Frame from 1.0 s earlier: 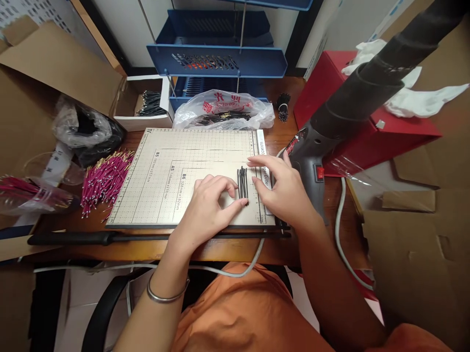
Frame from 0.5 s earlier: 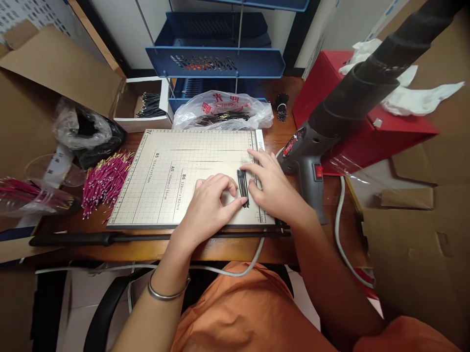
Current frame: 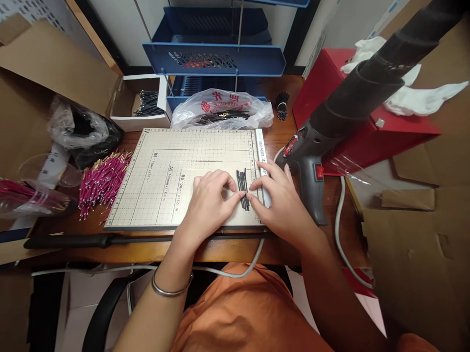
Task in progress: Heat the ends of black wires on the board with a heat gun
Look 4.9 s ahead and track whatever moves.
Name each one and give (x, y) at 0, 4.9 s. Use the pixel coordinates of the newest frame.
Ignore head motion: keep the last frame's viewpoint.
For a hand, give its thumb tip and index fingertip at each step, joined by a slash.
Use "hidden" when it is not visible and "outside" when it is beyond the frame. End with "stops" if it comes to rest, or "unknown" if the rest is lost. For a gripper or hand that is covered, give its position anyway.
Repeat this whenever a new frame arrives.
left hand: (241, 192)/(232, 194) (197, 199)/(191, 216)
right hand: (251, 194)/(252, 194) (429, 114)/(432, 91)

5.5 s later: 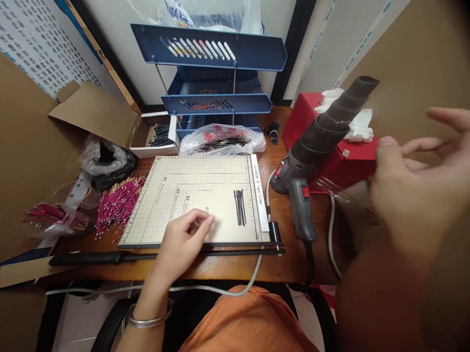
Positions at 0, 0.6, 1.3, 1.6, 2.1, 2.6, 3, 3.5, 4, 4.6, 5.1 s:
bundle of black wires: (239, 207) (239, 207) (239, 206) (239, 207) (240, 207) (239, 205) (232, 202) (232, 203) (225, 218) (155, 143) (157, 133)
left hand: (213, 218)/(212, 226) (245, 228)/(234, 218) (244, 225)/(235, 217) (244, 226)/(235, 217) (244, 226)/(235, 217) (246, 213)/(234, 211) (223, 208)/(223, 204) (222, 203)/(223, 205) (210, 214)/(212, 222) (149, 153)/(148, 152) (177, 129)/(157, 136)
right hand: (376, 144)/(422, 108) (246, 200)/(239, 186) (246, 207)/(235, 190) (246, 207)/(235, 192) (247, 207)/(235, 191) (255, 205)/(250, 190) (259, 216)/(261, 201) (259, 217)/(264, 201) (256, 218)/(261, 201) (252, 216)/(261, 201) (252, 217)/(262, 203)

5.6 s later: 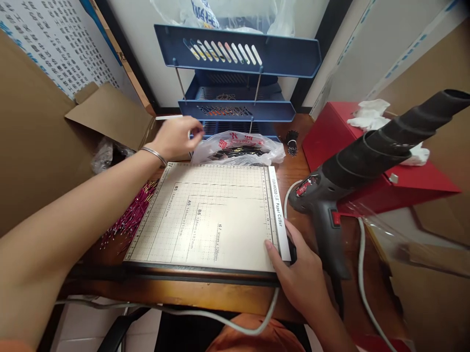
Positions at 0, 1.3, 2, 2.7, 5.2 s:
bundle of black wires: hidden hidden hidden (244, 154) (236, 214)
left hand: (202, 131)/(202, 133) (233, 163)/(235, 159) (238, 161)/(241, 159) (239, 162)/(240, 165) (219, 218)/(223, 214)

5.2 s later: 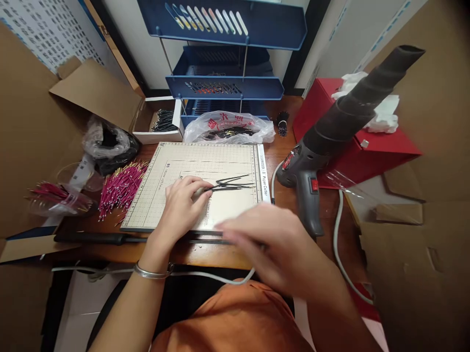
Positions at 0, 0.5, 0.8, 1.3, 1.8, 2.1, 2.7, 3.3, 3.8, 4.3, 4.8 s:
single black wire: hidden hidden hidden hidden hidden hidden (230, 175) (244, 174) (225, 215) (220, 155) (235, 126)
left hand: (209, 191)/(213, 188) (213, 195)/(219, 194) (214, 194)/(218, 190) (212, 190)/(216, 188) (215, 191)/(219, 191) (216, 193)/(218, 192) (226, 196)/(224, 182) (238, 196)/(241, 196) (214, 225)/(220, 221) (208, 159)/(209, 161) (231, 126)/(231, 125)

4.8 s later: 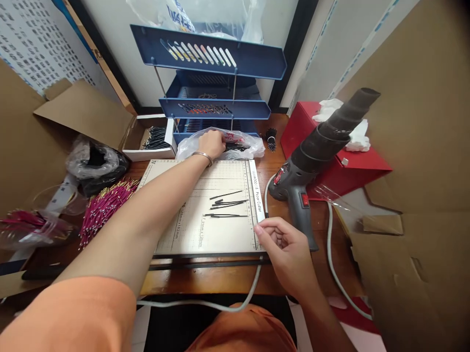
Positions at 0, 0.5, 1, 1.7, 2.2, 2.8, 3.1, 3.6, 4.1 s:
single black wire: hidden hidden hidden hidden (224, 202) (217, 155) (206, 149) hidden hidden
left hand: (223, 143)/(223, 142) (203, 190)/(203, 188) (224, 239)/(213, 212) (215, 225)/(213, 206) (224, 225)/(221, 206) (221, 222)/(219, 203) (219, 221)/(218, 203) (218, 213)/(215, 196) (232, 222)/(220, 215)
right hand: (254, 225)/(253, 233) (238, 204)/(231, 203) (232, 200)/(223, 200) (234, 200)/(230, 205) (227, 201)/(223, 206) (222, 155)/(217, 160) (210, 151)/(207, 152) (237, 203)/(232, 201) (242, 220)/(234, 225)

